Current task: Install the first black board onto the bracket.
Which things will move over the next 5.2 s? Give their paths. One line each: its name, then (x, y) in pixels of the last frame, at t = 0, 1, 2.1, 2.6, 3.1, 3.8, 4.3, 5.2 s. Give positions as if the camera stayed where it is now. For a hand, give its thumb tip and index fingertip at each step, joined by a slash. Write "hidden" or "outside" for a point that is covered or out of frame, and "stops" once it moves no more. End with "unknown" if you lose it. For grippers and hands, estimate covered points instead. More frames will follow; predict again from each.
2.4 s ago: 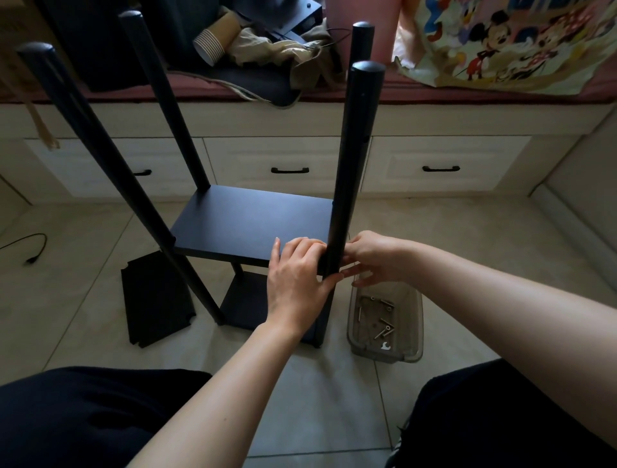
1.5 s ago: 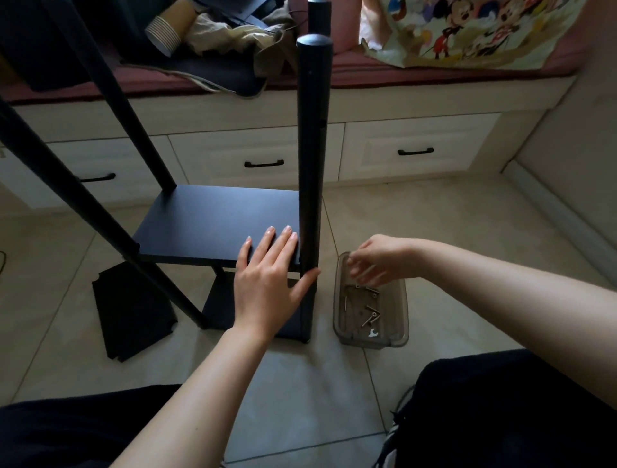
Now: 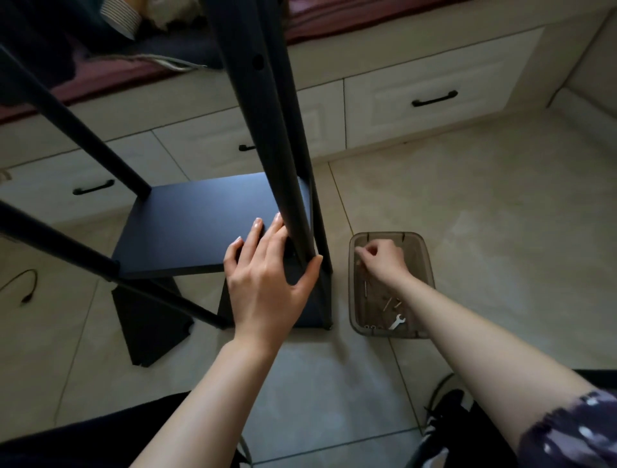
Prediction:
black four-pole shelf rack: (207, 224) (129, 221) (72, 304) (81, 361) (83, 369) (76, 367) (75, 365) (80, 363)
left hand: (313, 253)/(288, 231) (228, 211)/(202, 192) (61, 339)/(39, 311) (80, 408)/(64, 376) (87, 409)/(62, 386) (79, 394)/(42, 428) (82, 388)/(78, 337) (83, 390)/(82, 343)
right hand: (358, 247)/(359, 256) (257, 211)/(262, 219) (120, 255)/(128, 266) (124, 304)/(138, 308) (113, 324)/(126, 323) (116, 317)/(129, 318) (72, 325)/(82, 336) (128, 364)/(128, 363)

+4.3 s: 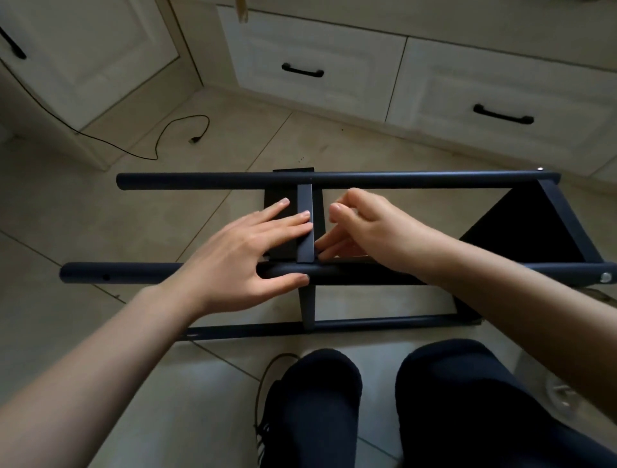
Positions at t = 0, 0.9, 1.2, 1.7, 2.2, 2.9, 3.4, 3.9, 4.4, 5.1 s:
left hand: (313, 273)/(312, 216) (308, 274)/(308, 224) stops
right hand: (328, 203)/(324, 219) (317, 268)/(310, 264) (315, 262)/(311, 268) (314, 267)/(304, 279) (308, 264)/(307, 283) (313, 264)/(308, 278) (313, 263)/(308, 281) (315, 266)/(302, 277) (312, 267)/(306, 282) (313, 262)/(309, 276)

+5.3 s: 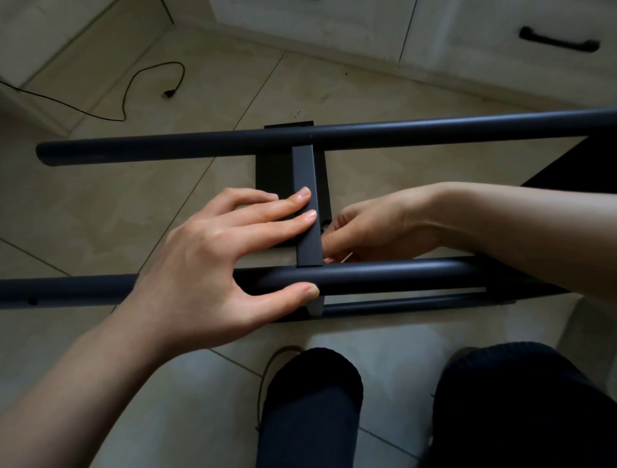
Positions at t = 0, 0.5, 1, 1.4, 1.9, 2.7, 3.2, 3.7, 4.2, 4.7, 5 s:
left hand: (310, 285)/(311, 207) (314, 277)/(312, 208) (316, 278)/(320, 213) stops
right hand: (310, 258)/(311, 275) (315, 250)/(313, 267) (319, 251)/(309, 267) (316, 255)/(315, 274) (313, 250)/(310, 268) (319, 249)/(320, 264) (313, 245)/(309, 260) (313, 251)/(315, 268) stops

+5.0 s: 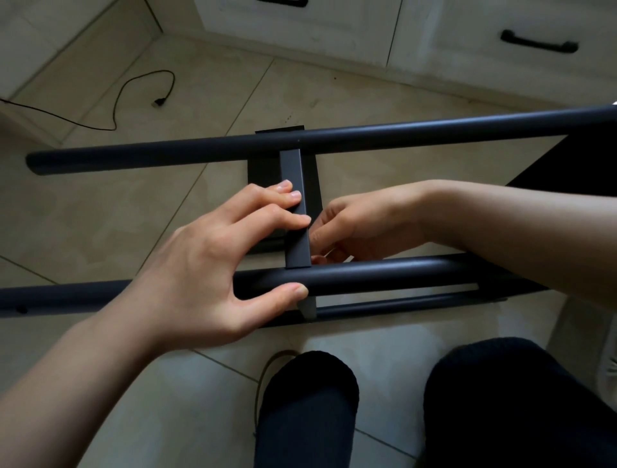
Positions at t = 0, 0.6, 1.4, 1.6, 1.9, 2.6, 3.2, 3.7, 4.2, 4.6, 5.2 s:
black four-pole shelf rack: (298, 243) (295, 236) (301, 228) (301, 225) (306, 214) (444, 8) hidden hidden outside outside outside
left hand: (302, 285)/(306, 220) (300, 298)/(302, 249) (225, 267)/(241, 261) (231, 264)/(240, 257) (234, 248)/(244, 241) outside unknown
right hand: (301, 254)/(301, 270) (347, 192)/(335, 202) (351, 152)/(348, 122) (368, 136)/(351, 127) (381, 117)/(368, 114) outside outside unknown

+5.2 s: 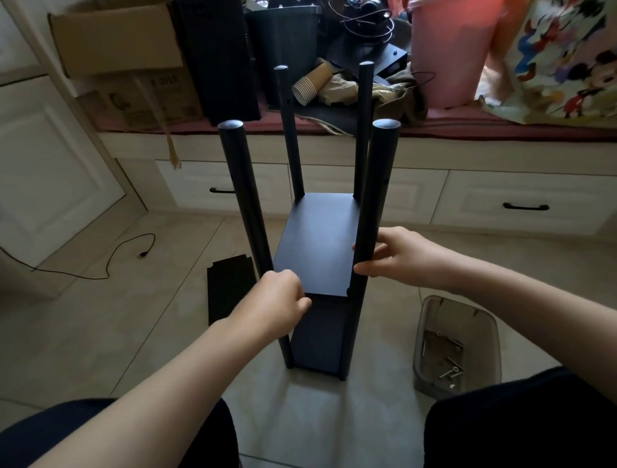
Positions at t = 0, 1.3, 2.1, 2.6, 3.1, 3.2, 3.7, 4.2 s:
translucent plastic hardware box: (457, 347) (457, 347) (458, 350) (425, 355) (406, 364) stops
left hand: (306, 294)/(295, 307) (363, 311)/(348, 257) (368, 301)/(350, 267) stops
right hand: (352, 267)/(351, 255) (359, 267)/(360, 260) (412, 349)/(432, 353) (379, 375)/(401, 354) (393, 359)/(397, 368) (405, 371)/(400, 373) (394, 379)/(391, 372) (397, 370)/(392, 366)

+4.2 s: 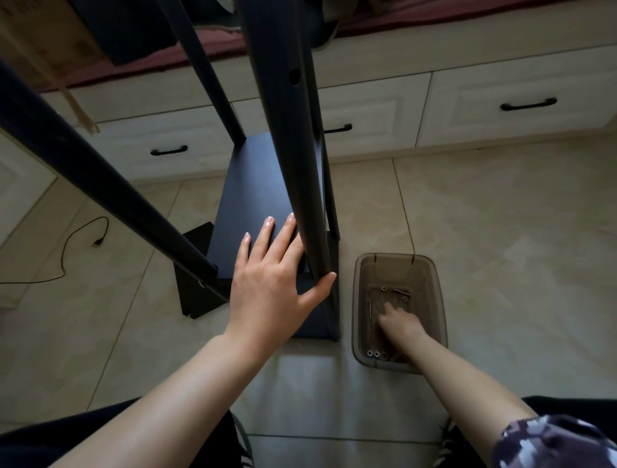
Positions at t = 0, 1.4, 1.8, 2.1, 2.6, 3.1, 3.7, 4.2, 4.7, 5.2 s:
silver bolt: hidden (345, 290) (339, 285) (339, 284) (340, 282) (338, 279) stops
left hand: (332, 271)/(308, 225) (294, 280)/(298, 288) (308, 261)/(316, 268) (307, 259)/(316, 264) (304, 259)/(319, 265) (305, 261)/(322, 269) stops
right hand: (389, 321)/(384, 316) (347, 302)/(345, 316) (340, 295)/(339, 308) (340, 294)/(339, 308) (342, 284)/(340, 299) (337, 282)/(337, 298) (328, 274)/(330, 287) (329, 277)/(335, 284) (335, 278)/(335, 285) (337, 274)/(334, 278)

